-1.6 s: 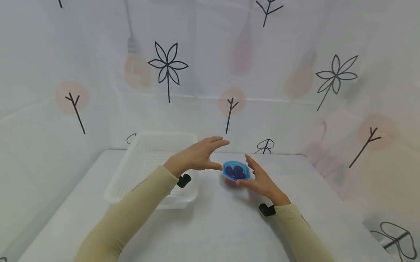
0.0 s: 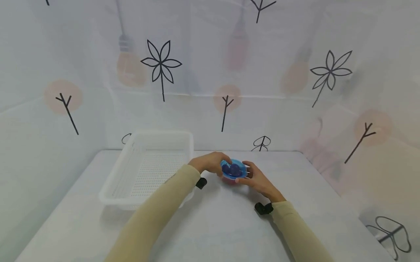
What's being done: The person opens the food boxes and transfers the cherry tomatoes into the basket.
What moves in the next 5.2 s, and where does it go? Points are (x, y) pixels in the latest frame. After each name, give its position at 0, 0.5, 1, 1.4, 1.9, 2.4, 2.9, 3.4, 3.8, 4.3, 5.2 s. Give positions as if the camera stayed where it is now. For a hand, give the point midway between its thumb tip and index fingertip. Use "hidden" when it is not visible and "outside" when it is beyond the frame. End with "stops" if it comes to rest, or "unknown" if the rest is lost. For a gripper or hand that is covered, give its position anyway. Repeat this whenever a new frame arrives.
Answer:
blue plastic lid: (234, 169) (234, 169) (234, 169) (234, 169) (235, 168) (235, 169) (236, 169) (238, 168) (240, 168) (240, 168) (235, 156)
left hand: (233, 171) (232, 174) (232, 175) (233, 174) (234, 174) (235, 175) (237, 176) (238, 173) (241, 174) (242, 175) (237, 157)

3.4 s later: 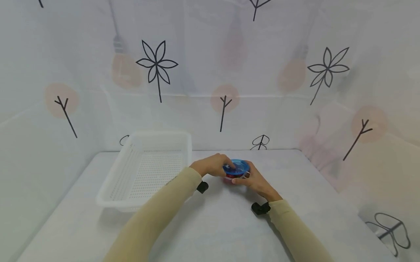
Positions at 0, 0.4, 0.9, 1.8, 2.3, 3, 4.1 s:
blue plastic lid: (236, 167) (237, 168) (237, 168) (232, 156) (224, 149) (213, 143) (220, 159)
left hand: (236, 173) (239, 174) (240, 174) (235, 156) (231, 145) (220, 141) (223, 153)

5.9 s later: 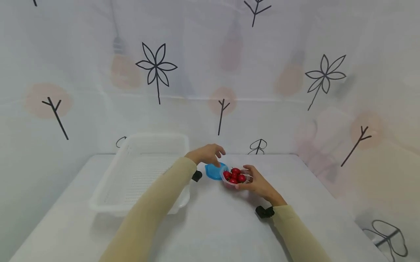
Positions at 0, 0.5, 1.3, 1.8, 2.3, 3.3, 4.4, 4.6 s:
left hand: (229, 161) (238, 172) (236, 175) (237, 178) (238, 181) (236, 181) stops

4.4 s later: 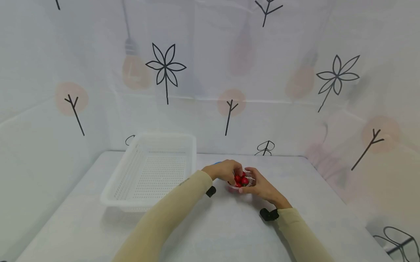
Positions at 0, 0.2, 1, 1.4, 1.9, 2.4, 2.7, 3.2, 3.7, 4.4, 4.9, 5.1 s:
red cherry tomato: (238, 178) (238, 178) (237, 168) (218, 158) (188, 153) (183, 159) (181, 162) (182, 167) stops
left hand: (243, 182) (244, 181) (244, 171) (225, 161) (194, 156) (189, 161) (187, 164) (185, 166) (188, 162) (221, 157) (239, 165) (243, 170)

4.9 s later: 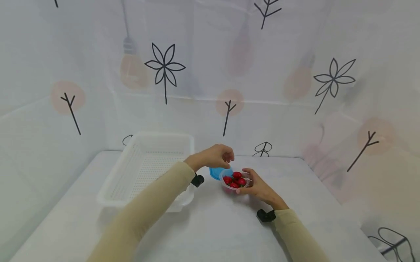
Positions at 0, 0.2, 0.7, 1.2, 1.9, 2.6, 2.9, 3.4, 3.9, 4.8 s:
red cherry tomato: (237, 175) (237, 175) (237, 175) (238, 175) (237, 176) (237, 175) (236, 169) (225, 158) (194, 153) (174, 164)
left hand: (238, 166) (242, 170) (243, 175) (244, 177) (246, 180) (246, 179) (246, 172) (235, 161) (203, 155) (181, 167)

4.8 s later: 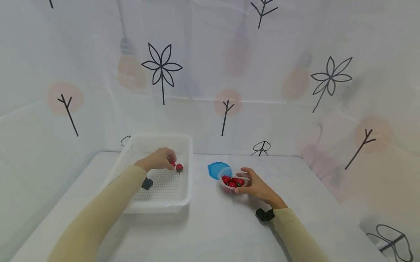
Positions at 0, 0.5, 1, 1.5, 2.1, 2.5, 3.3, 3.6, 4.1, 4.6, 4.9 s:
left hand: (180, 167) (179, 169) (179, 169) (189, 160) (221, 161) (232, 171) (239, 181) stops

